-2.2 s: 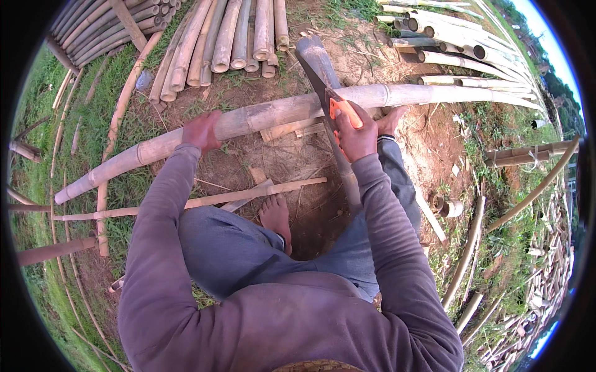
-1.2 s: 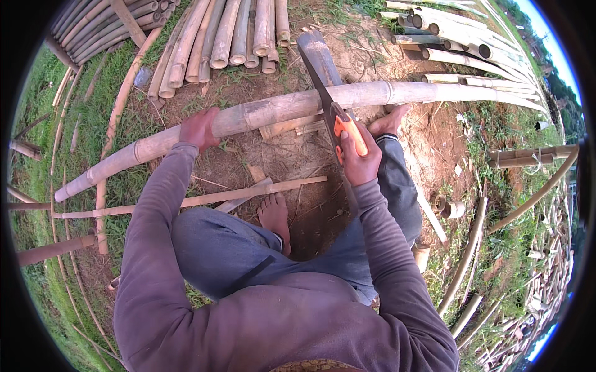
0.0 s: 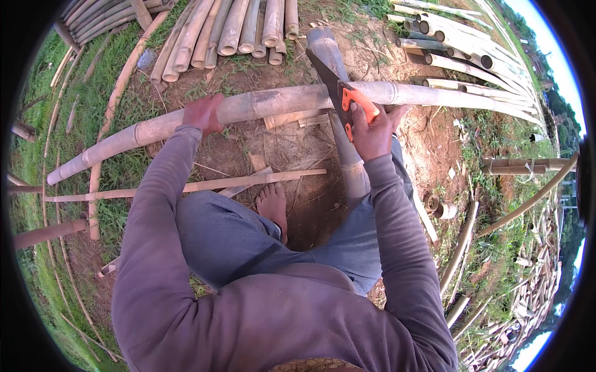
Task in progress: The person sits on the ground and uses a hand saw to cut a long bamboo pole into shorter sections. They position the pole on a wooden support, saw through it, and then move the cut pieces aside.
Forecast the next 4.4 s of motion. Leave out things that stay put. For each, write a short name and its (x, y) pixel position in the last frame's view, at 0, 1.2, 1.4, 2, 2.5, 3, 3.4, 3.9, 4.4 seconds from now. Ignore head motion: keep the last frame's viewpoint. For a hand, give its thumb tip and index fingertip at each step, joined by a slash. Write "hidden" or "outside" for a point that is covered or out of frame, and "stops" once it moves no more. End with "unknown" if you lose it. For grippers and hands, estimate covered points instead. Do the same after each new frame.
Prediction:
hand saw with orange handle: (341, 93) (350, 159) (349, 152) (341, 130) (336, 144) (340, 176) (356, 159) (345, 124) (345, 126)
thick bamboo pole section: (183, 121) (186, 124) (190, 122) (192, 118) (272, 103) (200, 154) (194, 159) stops
long thick bamboo pole: (433, 97) (427, 96) (428, 100) (427, 99) (420, 100) (428, 116) (438, 121) (444, 127) (444, 125)
left hand: (220, 131)/(219, 104) (213, 131)/(213, 103) (216, 130)/(217, 104) (239, 127)/(239, 86) (291, 123)/(288, 98) (297, 149)/(293, 117) (304, 148)/(298, 119) (310, 149)/(305, 124) (310, 150)/(306, 123)
right hand: (359, 114)/(363, 113) (351, 194)/(360, 187) (352, 192)/(362, 185) (333, 163)/(347, 156) (331, 179)/(339, 175) (336, 211)/(344, 200) (356, 205)/(374, 183) (356, 155)/(361, 143) (356, 160)/(361, 148)

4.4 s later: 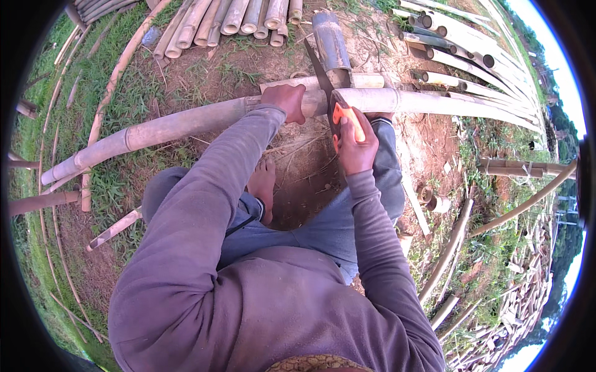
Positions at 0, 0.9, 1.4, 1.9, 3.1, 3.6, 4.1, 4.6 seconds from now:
hand saw with orange handle: (334, 98) (352, 184) (331, 113) (339, 112) (346, 158) (339, 137) (331, 120) (331, 109)
long thick bamboo pole: (436, 104) (418, 98) (421, 100) (428, 105) (417, 98) (420, 98) (423, 100) (426, 101)
left hand: (300, 123)/(297, 97) (293, 123)/(289, 96) (292, 125)/(288, 98) (293, 122)/(294, 99) (289, 120)/(290, 100) (289, 118)/(292, 99) (292, 121)/(293, 99) (293, 121)/(295, 97)
right hand: (344, 130)/(350, 120) (361, 216)/(370, 196) (330, 159)/(343, 141) (349, 142)/(356, 142) (357, 190)/(360, 185) (350, 168)/(354, 165) (344, 156)/(348, 154) (337, 145)/(343, 142)

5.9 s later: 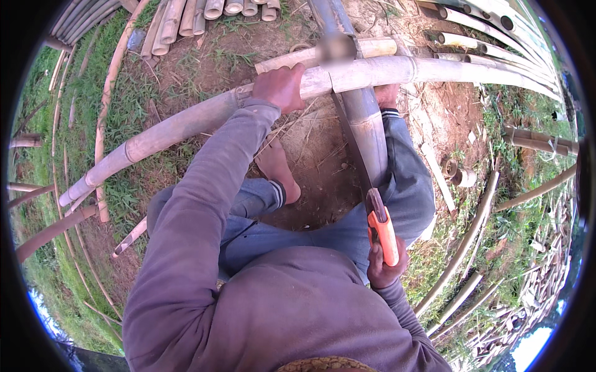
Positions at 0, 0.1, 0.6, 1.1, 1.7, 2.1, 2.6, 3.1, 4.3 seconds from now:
hand saw with orange handle: (370, 186) (355, 139) (360, 163) (364, 180) (354, 148) (344, 107) (337, 97) (355, 151) (336, 163)
thick bamboo pole section: (191, 122) (191, 121) (193, 121) (194, 120) (194, 120) (194, 135) (194, 116) (201, 119) (147, 167)
long thick bamboo pole: (442, 71) (443, 72) (444, 72) (447, 72) (447, 73) (452, 79) (441, 71) (447, 74) (461, 70)
left hand: (298, 102)/(295, 75) (300, 102)/(298, 75) (299, 102)/(297, 75) (299, 103)/(295, 76) (299, 103)/(296, 76) (303, 115)/(300, 86) (297, 102)/(294, 72) (300, 106)/(297, 76) (305, 128)/(307, 93)
right hand: (370, 224)/(379, 215) (362, 183)/(370, 175) (364, 201)/(372, 193) (365, 216)/(374, 208) (357, 191)/(367, 184) (347, 148)/(356, 142) (342, 132)/(351, 125) (362, 192)/(372, 187) (337, 193)/(349, 171)

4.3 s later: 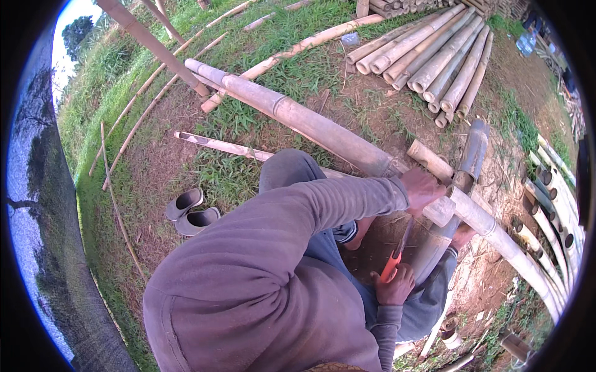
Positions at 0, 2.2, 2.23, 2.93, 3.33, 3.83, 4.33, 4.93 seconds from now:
hand saw with orange handle: (399, 251) (402, 233) stops
thick bamboo pole section: (321, 130) (470, 160) (472, 160) (419, 67) (417, 35) (413, 38) stops
long thick bamboo pole: (512, 251) (512, 251) (512, 251) (512, 251) (512, 251) (522, 258) (520, 263) (496, 203)
left hand: (414, 211)/(432, 193) (473, 205)/(465, 203) (475, 190)/(467, 190) (356, 126)/(363, 135) (396, 62)/(374, 61) (455, 227)/(475, 201) (403, 194)/(430, 169) (294, 108)/(289, 105)
right hand: (387, 268)/(406, 262) outside/(404, 371) (368, 371)/(403, 367) (375, 147)/(388, 143) (378, 246)/(388, 241) (371, 250)/(378, 247) (458, 253)/(454, 253) (453, 175)/(443, 170)

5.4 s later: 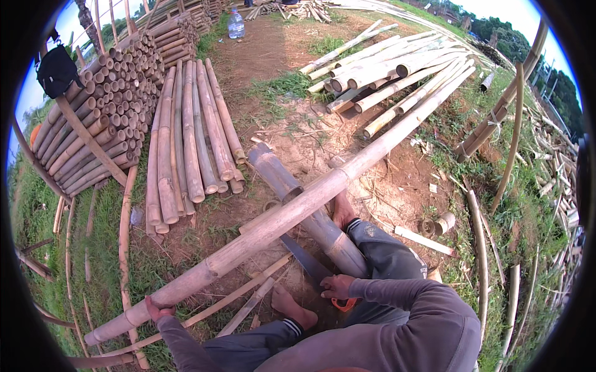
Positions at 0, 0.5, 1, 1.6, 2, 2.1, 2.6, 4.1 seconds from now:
long thick bamboo pole: (307, 203) (267, 216) (210, 258) (210, 258) (210, 258) (210, 258) (210, 258) (291, 202)
thin bamboo measuring strip: (219, 305) (219, 305) (197, 308) (176, 330) (164, 319) (164, 322) (174, 309) (233, 235)
left hand: (144, 293)/(154, 292) (166, 282)/(172, 288) (233, 294)/(233, 283) (220, 302)/(220, 293) (204, 285)/(202, 268) (204, 287)/(203, 270) (245, 269)/(245, 256) (264, 222)/(259, 209)
right hand: (320, 296)/(319, 284) (338, 297)/(337, 286) (334, 291)/(331, 282) (290, 273)/(276, 255) (292, 255)/(282, 232) (284, 253)/(275, 229) (310, 231)/(305, 213) (326, 275)/(324, 260)

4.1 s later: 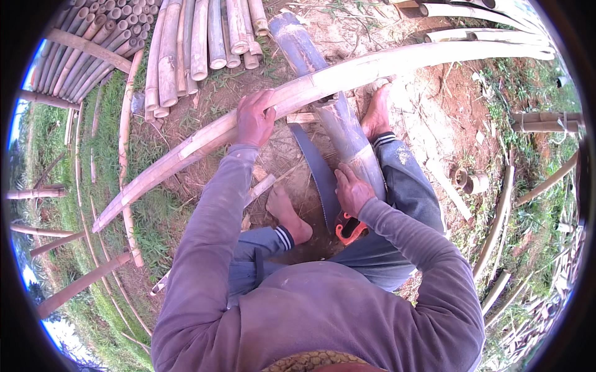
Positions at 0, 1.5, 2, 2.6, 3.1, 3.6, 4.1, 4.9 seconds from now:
hand saw with orange handle: (326, 186) (375, 191) (406, 152) (401, 151) (446, 196) (429, 201) (431, 189) (302, 141)
long thick bamboo pole: (312, 89) (322, 83) (318, 83) (322, 84) (319, 81) (320, 81) (289, 97) (270, 107)
thin bamboo measuring strip: (223, 126) (269, 93) (267, 93) (270, 93) (247, 145) (244, 225) stops
left hand: (272, 108)/(269, 91) (269, 102)/(263, 93) (267, 101)/(261, 94) (269, 101)/(263, 92) (255, 157)/(255, 140) (275, 120)/(270, 85) (223, 147)/(218, 115) (225, 146)/(214, 118)
right hand: (335, 187)/(337, 169) (397, 230)/(403, 206) (417, 200)/(421, 168) (414, 197)/(413, 171) (441, 225)/(445, 213) (436, 227)/(435, 218) (433, 232)/(442, 210) (319, 186)/(333, 161)

